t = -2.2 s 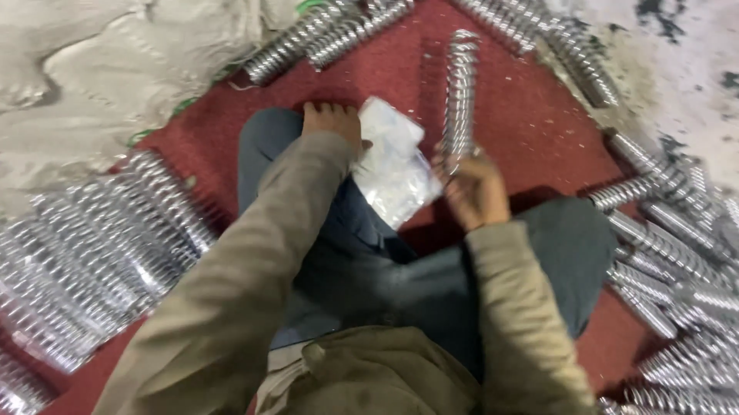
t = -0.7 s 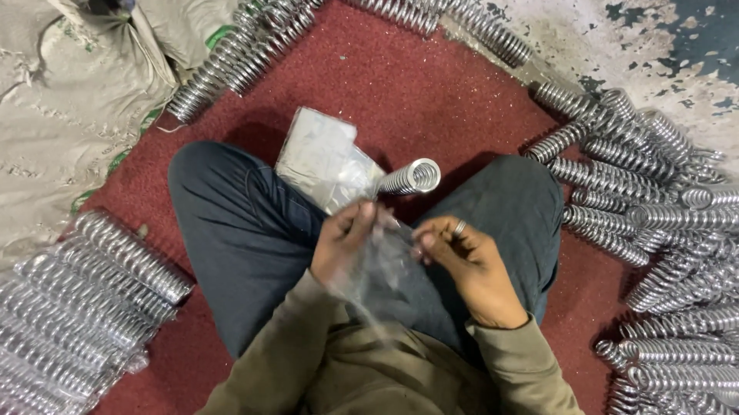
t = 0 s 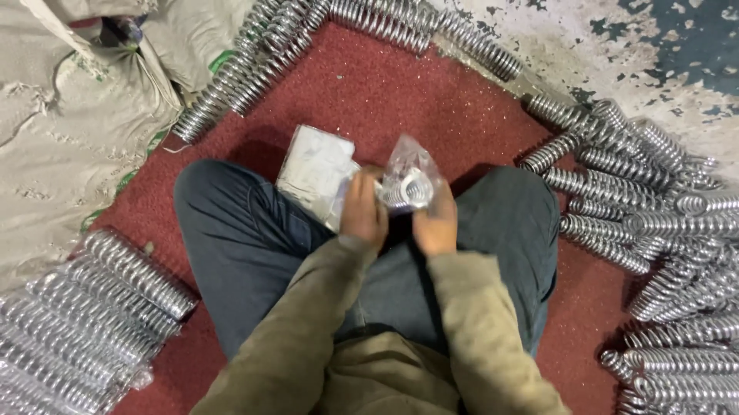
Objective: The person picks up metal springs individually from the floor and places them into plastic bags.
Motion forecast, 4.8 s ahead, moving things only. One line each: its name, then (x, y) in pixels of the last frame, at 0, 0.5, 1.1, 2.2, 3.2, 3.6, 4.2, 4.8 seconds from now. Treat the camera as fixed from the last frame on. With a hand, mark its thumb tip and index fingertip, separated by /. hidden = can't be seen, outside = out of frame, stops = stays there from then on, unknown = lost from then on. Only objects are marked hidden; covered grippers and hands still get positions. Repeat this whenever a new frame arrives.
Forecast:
chrome coil spring: (406, 190) (392, 172) (395, 193) (124, 259) (141, 266) stops
chrome coil spring: (270, 74) (270, 74) (270, 74) (270, 74) (395, 180) (404, 173) (404, 173) (404, 182)
clear plastic bag: (409, 175) (392, 164) (394, 191) (129, 262) (141, 266) stops
clear plastic bag: hidden hidden hidden hidden (298, 116) (422, 268) (408, 234) (411, 184)
left hand: (382, 203)/(384, 175) (406, 232)/(374, 185) (445, 234)/(444, 192) (157, 259)/(152, 255) (270, 126)/(270, 112) (389, 246)/(394, 230) (389, 162)/(392, 166) (402, 192)/(393, 162)
right hand: (419, 192)/(430, 175) (399, 204)/(393, 188) (420, 210)/(413, 181) (297, 57)/(310, 36) (381, 195)/(410, 176) (456, 214)/(453, 223) (433, 163)/(428, 169) (402, 196)/(402, 173)

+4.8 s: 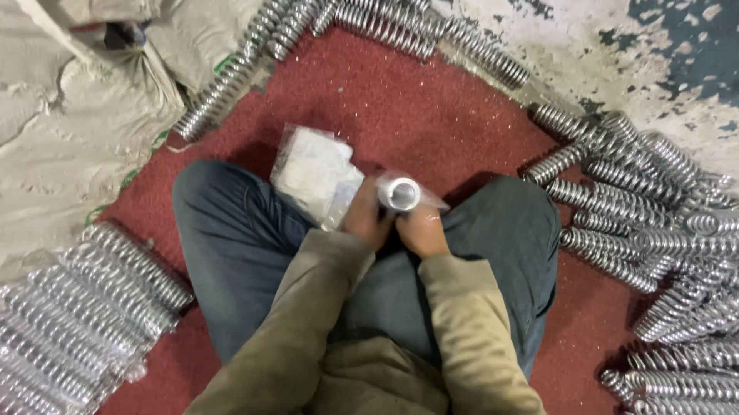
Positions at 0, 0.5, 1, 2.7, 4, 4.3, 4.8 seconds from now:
chrome coil spring: (400, 194) (392, 225) (408, 231) hidden hidden hidden hidden
chrome coil spring: (487, 54) (487, 54) (487, 54) (472, 47) (415, 171) stops
clear plastic bag: (406, 196) (393, 225) (409, 231) hidden hidden hidden hidden
clear plastic bag: hidden hidden hidden hidden (412, 292) (415, 296) (437, 244)
left hand: (398, 204)/(389, 174) (406, 230)/(402, 179) (418, 266)/(388, 220) unknown
right hand: (397, 208)/(398, 185) (399, 216)/(404, 221) (438, 246)/(411, 215) (455, 81)/(475, 38) (461, 244)/(453, 249) (449, 246)/(446, 257) (434, 158)/(431, 154)

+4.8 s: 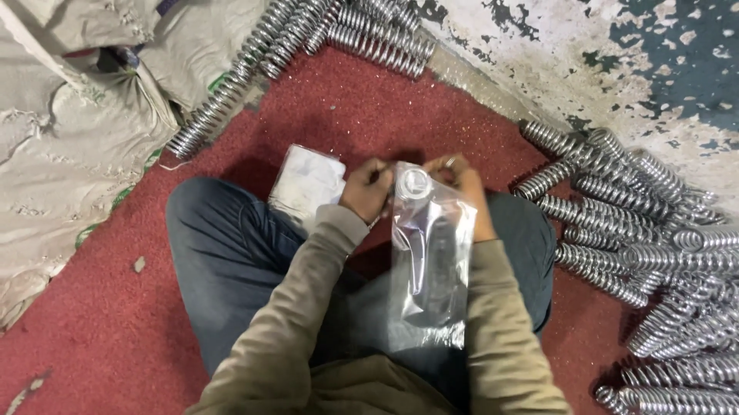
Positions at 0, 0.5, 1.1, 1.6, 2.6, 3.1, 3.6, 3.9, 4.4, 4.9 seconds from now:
chrome coil spring: (412, 184) (412, 198) (397, 244) (407, 282) hidden hidden hidden hidden hidden hidden
chrome coil spring: (206, 120) (206, 120) (206, 120) (206, 120) (216, 111) (394, 192) (407, 201) (394, 219) (394, 219) (404, 209)
clear plastic bag: (430, 259) (445, 176) (400, 240) (410, 277) hidden hidden hidden hidden hidden hidden
clear plastic bag: hidden hidden hidden hidden hidden hidden (306, 180) (367, 253) (375, 357) (395, 211)
left hand: (393, 174)/(394, 179) (401, 218)/(398, 180) (415, 255)/(412, 224) (414, 304)/(384, 253) (220, 125)/(202, 107) (341, 171)/(342, 162) (267, 145)/(266, 146) (350, 213)/(359, 199) (371, 274)/(393, 294) (382, 205)/(378, 201)
right hand: (425, 175)/(423, 171) (418, 214)/(418, 197) (396, 265)/(398, 269) (433, 288)/(401, 260) (363, 304)/(355, 280) (368, 182)/(386, 164) (371, 209)/(392, 183) (388, 223)/(396, 213) (421, 270)/(416, 280) (405, 205)/(413, 202)

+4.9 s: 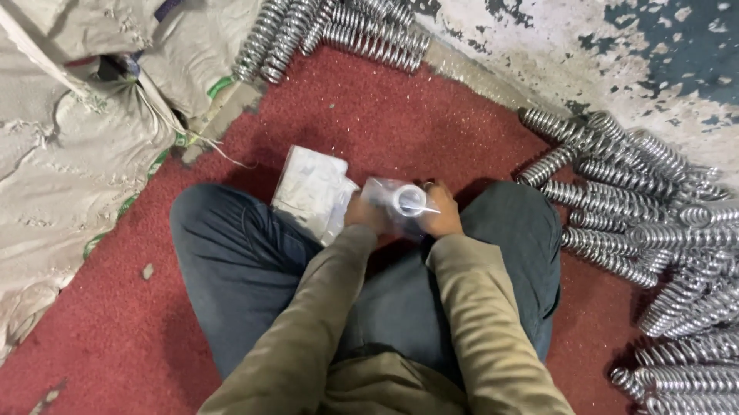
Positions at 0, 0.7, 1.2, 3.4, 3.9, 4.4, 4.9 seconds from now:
chrome coil spring: (408, 202) (396, 198) (404, 242) hidden hidden hidden hidden
chrome coil spring: hidden hidden hidden hidden hidden outside (356, 48)
chrome coil spring: hidden hidden hidden hidden hidden outside (330, 36)
clear plastic bag: (398, 205) (400, 194) (402, 238) hidden hidden hidden hidden
left hand: (385, 200)/(381, 196) (412, 251)/(387, 205) (449, 272)/(437, 223) unknown
right hand: (408, 197)/(416, 194) (416, 237)/(407, 218) (439, 246)/(429, 224) (411, 172)/(419, 146) (416, 83)/(436, 67) (393, 34)/(418, 41) (380, 18)/(416, 5)

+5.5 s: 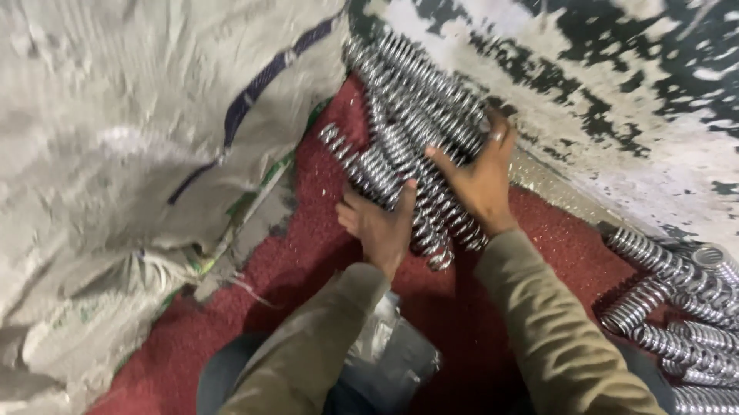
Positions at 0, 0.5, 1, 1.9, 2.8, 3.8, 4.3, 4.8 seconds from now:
chrome coil spring: (450, 210) (442, 216) (444, 220) (489, 280) outside outside outside outside
chrome coil spring: (413, 202) (411, 220) (410, 206) (438, 317) stops
chrome coil spring: (364, 175) (360, 171) (370, 160) (352, 261) stops
chrome coil spring: hidden hidden (389, 132) (382, 214) stops
chrome coil spring: (379, 81) (384, 79) (388, 75) (452, 190) stops
chrome coil spring: hidden (426, 147) (438, 164) (528, 283) stops
chrome coil spring: hidden (433, 113) (434, 119) (516, 223) stops
chrome coil spring: (433, 78) (437, 74) (440, 78) (560, 195) stops
clear plastic bag: hidden hidden hidden (369, 334) outside outside outside outside
left hand: (416, 186)/(354, 188) (408, 174)/(346, 188) (415, 164)/(354, 156) (316, 295)/(315, 296) outside (443, 379)/(442, 377) outside/(445, 383) outside
right hand: (423, 148)/(484, 110) (423, 131)/(485, 100) (444, 141)/(487, 110) (461, 373)/(480, 342) outside outside outside/(471, 410) outside

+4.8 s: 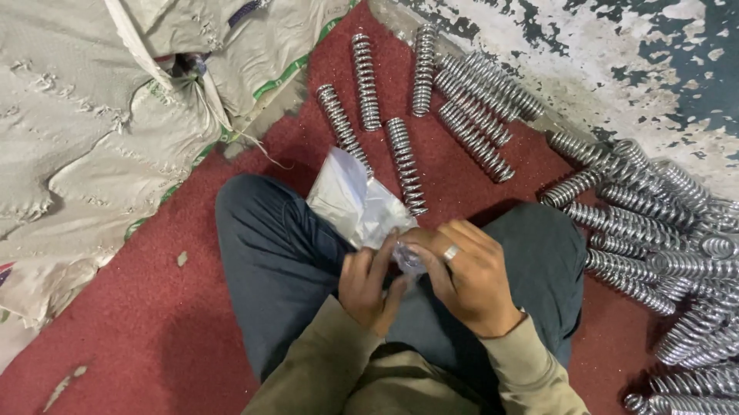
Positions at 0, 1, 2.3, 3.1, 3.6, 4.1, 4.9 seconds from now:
chrome coil spring: (408, 256) (147, 283) (152, 304) stops
chrome coil spring: (405, 165) (405, 165) (405, 165) (405, 165) (447, 219) (429, 208) (387, 223)
clear plastic bag: (408, 258) (155, 281) (151, 296) stops
clear plastic bag: hidden hidden (398, 202) (451, 256) (445, 218) (433, 211) (385, 223)
left hand: (405, 279)/(394, 238) (209, 309)/(143, 281) (377, 197)/(379, 187) (435, 200)/(435, 202) (427, 226)/(420, 199) (433, 258)/(421, 211) (388, 256)/(350, 218)
right hand: (406, 253)/(406, 251) (385, 247)/(382, 219) (423, 213)/(453, 173) (464, 195)/(466, 203) (440, 213)/(450, 204) (442, 241)/(436, 232) (416, 256)/(401, 230)

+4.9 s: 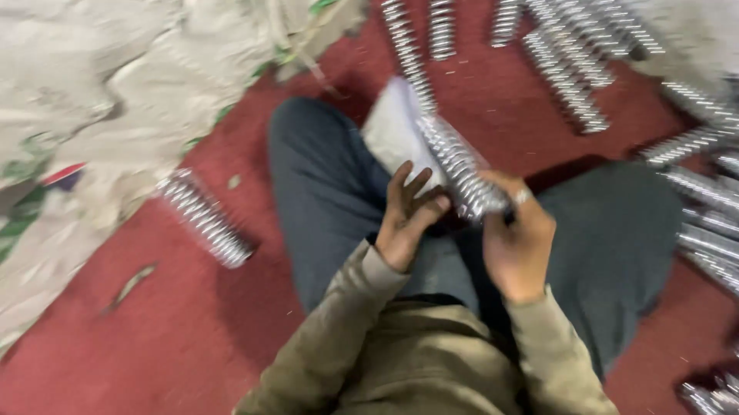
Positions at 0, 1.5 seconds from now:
chrome coil spring: (460, 167) (210, 236)
chrome coil spring: (566, 83) (508, 157)
clear plastic bag: (460, 167) (210, 236)
left hand: (451, 206)/(409, 160) (402, 77)/(409, 58)
right hand: (484, 209)/(473, 178) (476, 151)/(524, 113)

